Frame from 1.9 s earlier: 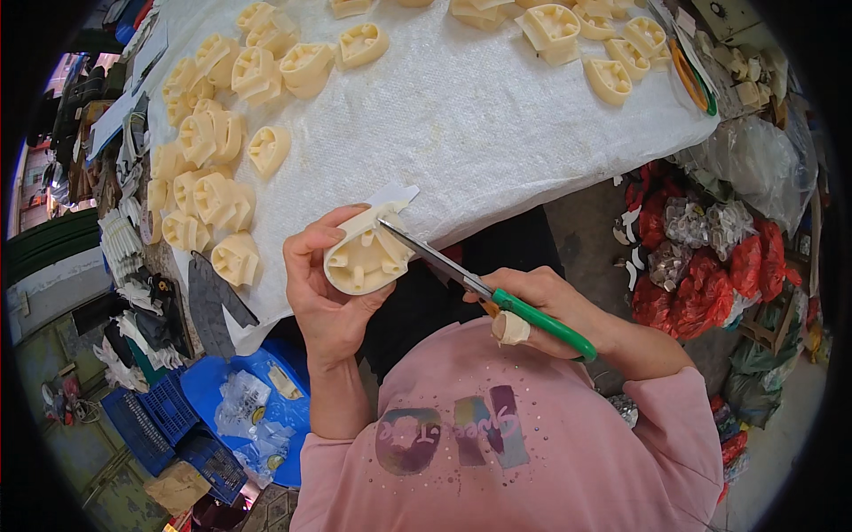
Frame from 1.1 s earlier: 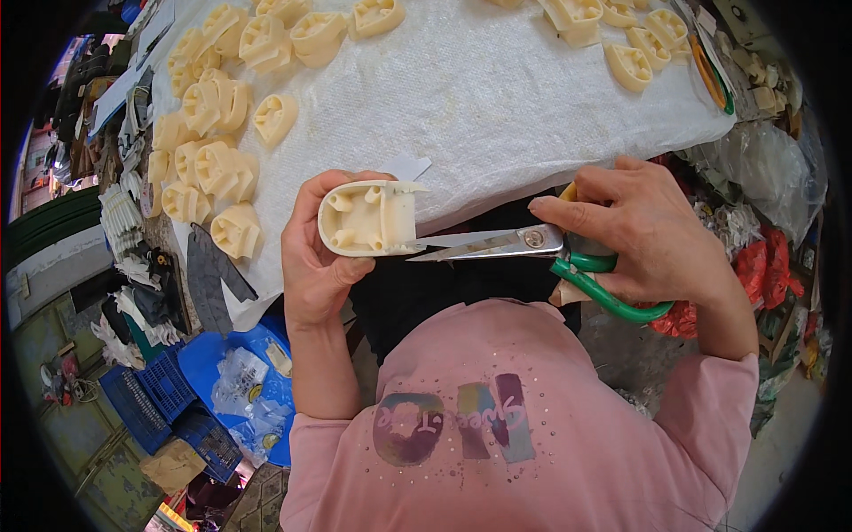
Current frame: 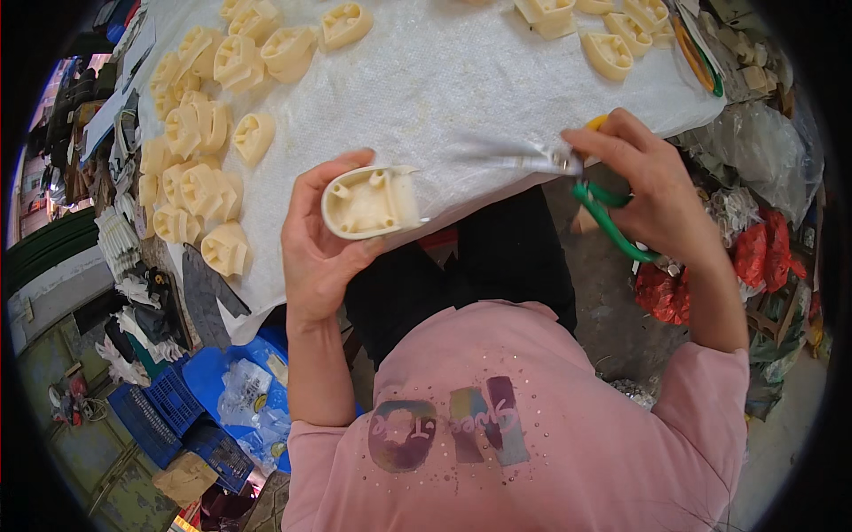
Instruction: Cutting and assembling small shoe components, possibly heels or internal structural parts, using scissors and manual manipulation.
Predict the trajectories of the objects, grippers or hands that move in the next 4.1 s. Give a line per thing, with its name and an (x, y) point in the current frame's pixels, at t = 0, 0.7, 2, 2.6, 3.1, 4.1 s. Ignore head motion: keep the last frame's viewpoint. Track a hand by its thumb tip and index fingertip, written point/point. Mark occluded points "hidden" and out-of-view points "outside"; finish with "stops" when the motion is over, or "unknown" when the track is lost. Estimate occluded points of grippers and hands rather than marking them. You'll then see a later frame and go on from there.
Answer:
green and yellow handled scissors: (566, 162) (689, 68) (620, 56) (574, 42) (618, 59) (445, 97)
cream plastic shoe heel: (370, 202) (420, 152) (413, 149) (411, 146) (412, 151) (324, 264)
left hand: (390, 242)/(350, 163) (403, 188)/(398, 126) (403, 184)/(397, 125) (406, 180)/(397, 121) (404, 182)/(395, 125) (339, 302)/(292, 238)
right hand: (590, 203)/(567, 138) (625, 160)/(600, 59) (508, 94)/(504, 35) (487, 77)/(481, 27) (501, 88)/(500, 36) (495, 116)/(490, 64)

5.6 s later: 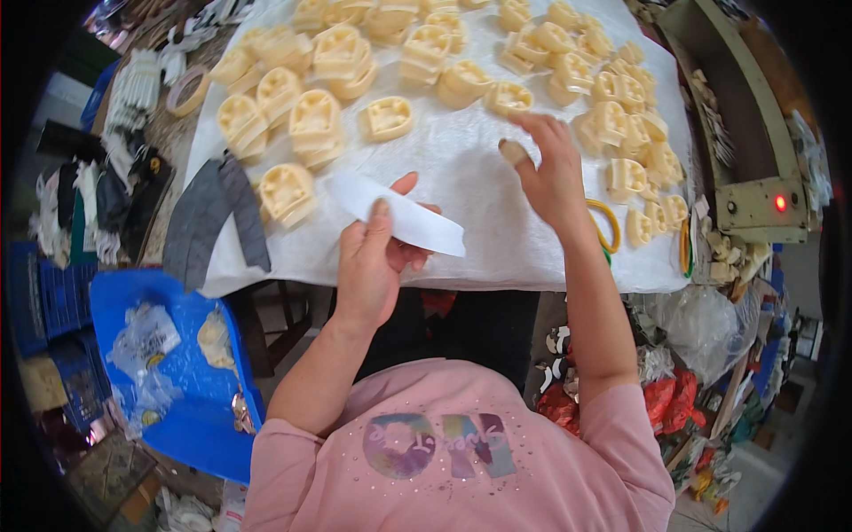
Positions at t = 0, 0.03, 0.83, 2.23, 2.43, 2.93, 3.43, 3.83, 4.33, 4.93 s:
cream plastic shoe heel: (510, 98) (510, 98) (509, 199) (501, 273) (499, 269) (492, 250) (485, 246) (504, 271) (498, 281) (492, 277)
white curved covering strip: (397, 217) (402, 212) (408, 217) (450, 248) (452, 247) (467, 245) (475, 247) (502, 288) (492, 279) (529, 257)
left hand: (382, 200)/(415, 184) (383, 199)/(417, 182) (382, 211)/(411, 197) (446, 259)/(476, 231) (450, 263)/(474, 227) (444, 252)/(450, 233) (459, 265)/(470, 236) (489, 270)/(487, 241) (503, 284)/(489, 273) (475, 288)/(485, 287)
right hand: (520, 154)/(513, 117) (525, 144)/(519, 107) (518, 219)/(523, 180) (502, 274)/(529, 255) (499, 269)/(528, 249) (510, 275)/(505, 253) (503, 274)/(497, 253) (508, 294)/(510, 262) (505, 298)/(504, 269) (520, 290)/(501, 278)

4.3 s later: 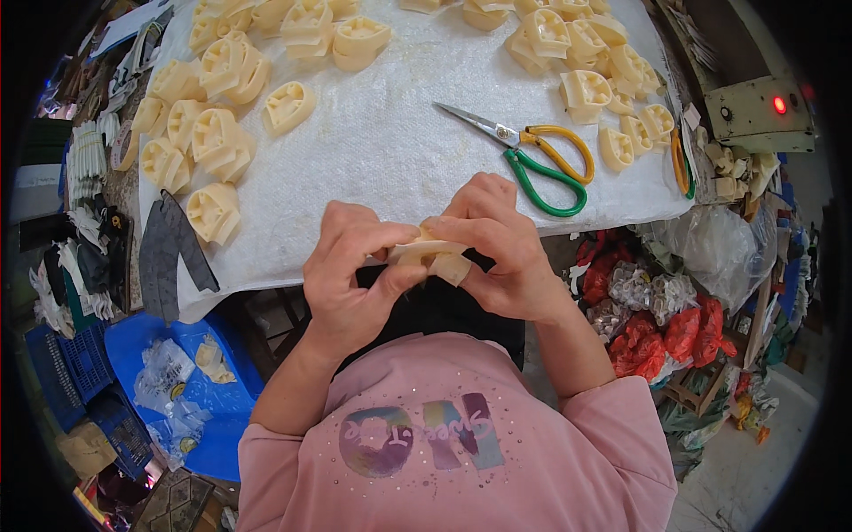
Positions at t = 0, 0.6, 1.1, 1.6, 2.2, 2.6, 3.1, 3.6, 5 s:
cream plastic shoe heel: (426, 249) (406, 249) (422, 237) (421, 262) (424, 229) (419, 231) (428, 226) (436, 227) (443, 240)
white curved covering strip: (403, 253) (447, 215) (454, 216) (455, 209) (451, 215) (445, 229) (450, 226) (454, 202) (451, 267)
left hand: (423, 254)/(406, 244) (393, 266)/(386, 267) (397, 262)/(420, 257) (398, 285)/(407, 285) (410, 260)/(418, 246) (411, 248)/(398, 246) (420, 243)/(404, 231) (423, 234)/(409, 222) (428, 236)/(417, 227)
right hand: (446, 265)/(423, 236) (456, 254)/(438, 242) (490, 228)/(457, 218) (503, 192)/(481, 196) (467, 241)/(444, 208) (462, 218)/(448, 195) (448, 207)/(438, 166) (470, 221)/(465, 199) (460, 229)/(462, 214)

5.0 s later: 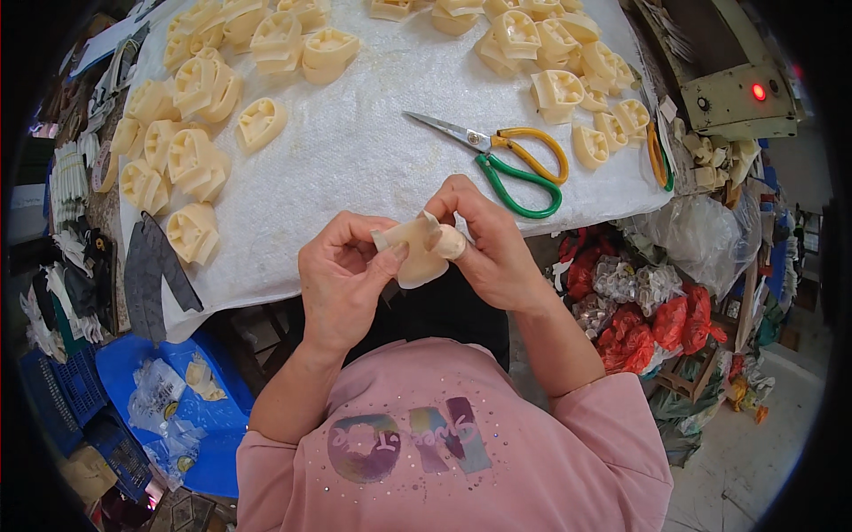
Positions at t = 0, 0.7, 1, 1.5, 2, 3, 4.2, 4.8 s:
cream plastic shoe heel: (414, 250) (430, 235) (406, 265) (409, 277) (374, 252) (397, 240) (401, 234) (330, 226)
white curved covering strip: (423, 277) (401, 228) (379, 293) (380, 270) (370, 215) (412, 224) (412, 195) (315, 258)
left hand: (399, 247)/(387, 239) (412, 300)/(413, 264) (380, 249)/(406, 192) (346, 252)/(379, 181) (351, 229)/(350, 173) (437, 296)/(378, 187) (410, 238)/(383, 200) (288, 238)/(343, 183)
right hand: (431, 238)/(432, 223) (430, 273)/(435, 172) (408, 299)/(413, 209) (399, 229)/(375, 235) (395, 263)/(371, 209) (396, 255)/(397, 210) (421, 227)/(403, 188) (504, 190)/(509, 146)

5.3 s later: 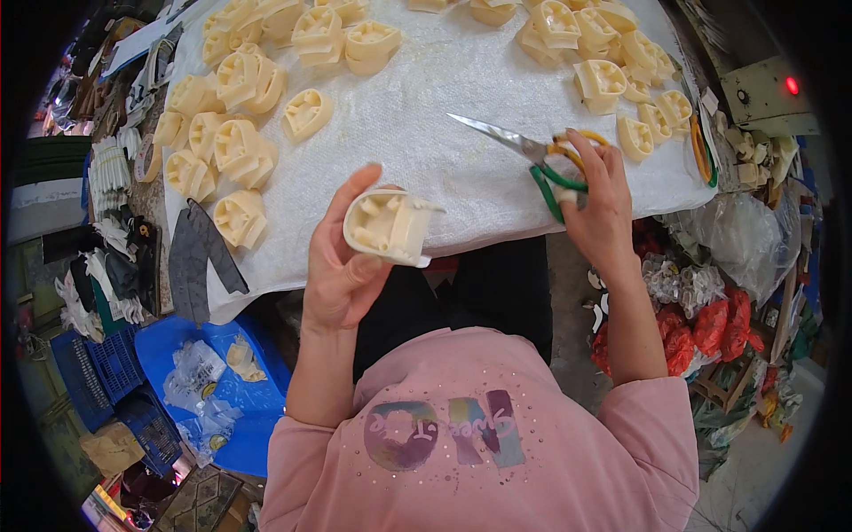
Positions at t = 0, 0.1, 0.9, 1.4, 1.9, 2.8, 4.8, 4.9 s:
green and yellow handled scissors: (542, 153) (555, 201) (502, 283) (495, 288) (542, 271) (550, 267) (531, 123) (529, 119)
cream plastic shoe heel: (389, 226) (389, 226) (395, 232) (398, 235) (390, 230) (416, 243) (410, 201) (411, 200)
white curved covering strip: (374, 196) (375, 197) (392, 201) (402, 203) (392, 200) (420, 216) (413, 222) (414, 221)
left hand: (366, 255)/(379, 172) (387, 270)/(375, 181) unknown
right hand: (567, 194)/(565, 135) (539, 235)/(550, 163) (499, 327)/(486, 285) (493, 331)/(484, 296) (538, 316)/(542, 246) (566, 296)/(565, 247) (497, 145)/(495, 96) (500, 142)/(496, 95)

